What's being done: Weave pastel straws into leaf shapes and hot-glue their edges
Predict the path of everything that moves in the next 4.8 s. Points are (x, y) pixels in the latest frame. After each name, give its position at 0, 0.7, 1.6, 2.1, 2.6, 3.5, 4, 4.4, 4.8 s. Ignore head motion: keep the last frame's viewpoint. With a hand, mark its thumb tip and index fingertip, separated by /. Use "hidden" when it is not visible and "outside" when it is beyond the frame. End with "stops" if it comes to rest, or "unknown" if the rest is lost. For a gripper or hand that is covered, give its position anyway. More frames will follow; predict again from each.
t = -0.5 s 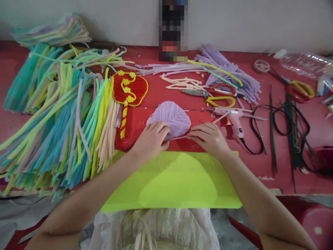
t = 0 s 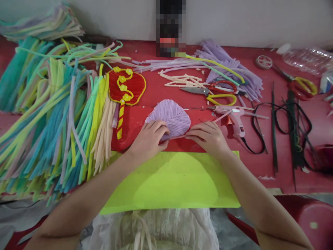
left hand: (165, 139)/(167, 135) (165, 139)/(167, 135) (167, 139)/(168, 135) (146, 138)/(152, 131) (147, 134)/(154, 134) (146, 135)/(151, 135) (147, 134)/(151, 135) stops
right hand: (189, 136)/(187, 136) (180, 136)/(179, 133) (177, 137)/(174, 134) stops

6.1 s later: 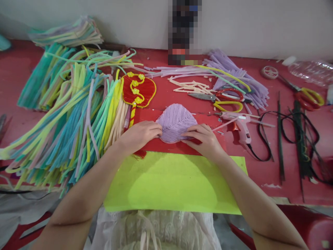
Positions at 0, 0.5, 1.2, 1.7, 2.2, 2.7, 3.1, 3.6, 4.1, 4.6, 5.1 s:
left hand: (158, 134)/(161, 136) (158, 134)/(161, 136) (157, 130)/(160, 131) (158, 131)/(159, 131) (158, 130)/(159, 131) (158, 131)/(160, 131) (158, 130)/(159, 131) (157, 131)/(160, 130) (157, 130)/(160, 130) (164, 138)/(165, 133) (165, 136)/(166, 133)

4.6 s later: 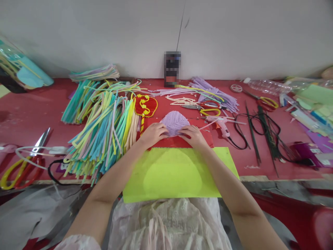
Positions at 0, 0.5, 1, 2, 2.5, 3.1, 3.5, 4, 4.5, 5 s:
lavender woven leaf with pink trim: (174, 123) (175, 123) (175, 122) (175, 124) (176, 124) (163, 108) (163, 118) (166, 123) stops
pink hot glue gun: (220, 123) (220, 123) (220, 123) (220, 123) (220, 123) (220, 123) (220, 123) (220, 122) (207, 127) (193, 132)
left hand: (167, 136)/(168, 133) (167, 135)/(168, 133) (168, 135)/(168, 133) (160, 125)/(159, 121) (168, 126)/(164, 124) (163, 117)/(159, 111) (164, 125)/(160, 120) (158, 132)/(156, 127) (164, 131)/(166, 130) (167, 133)/(168, 133)
right hand: (180, 135)/(178, 133) (180, 135)/(177, 133) (179, 135)/(177, 133) (219, 120)/(217, 120) (219, 121)/(218, 121) (187, 124)/(183, 125) (186, 128)/(185, 129) (222, 127)/(228, 129) unknown

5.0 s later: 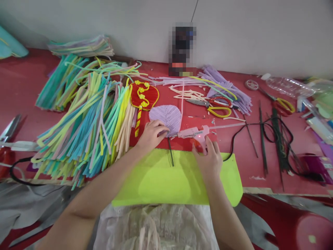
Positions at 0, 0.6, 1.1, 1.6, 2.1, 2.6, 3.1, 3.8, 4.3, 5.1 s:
pink hot glue gun: (198, 135) (196, 136) (196, 136) (199, 136) (216, 133) (221, 131) stops
right hand: (194, 144)/(204, 137) (195, 145)/(202, 138) (195, 146)/(201, 138) (198, 146)/(204, 139) (209, 142)/(221, 136) (190, 135)/(190, 128) (174, 136)/(171, 133) (175, 137)/(172, 135) stops

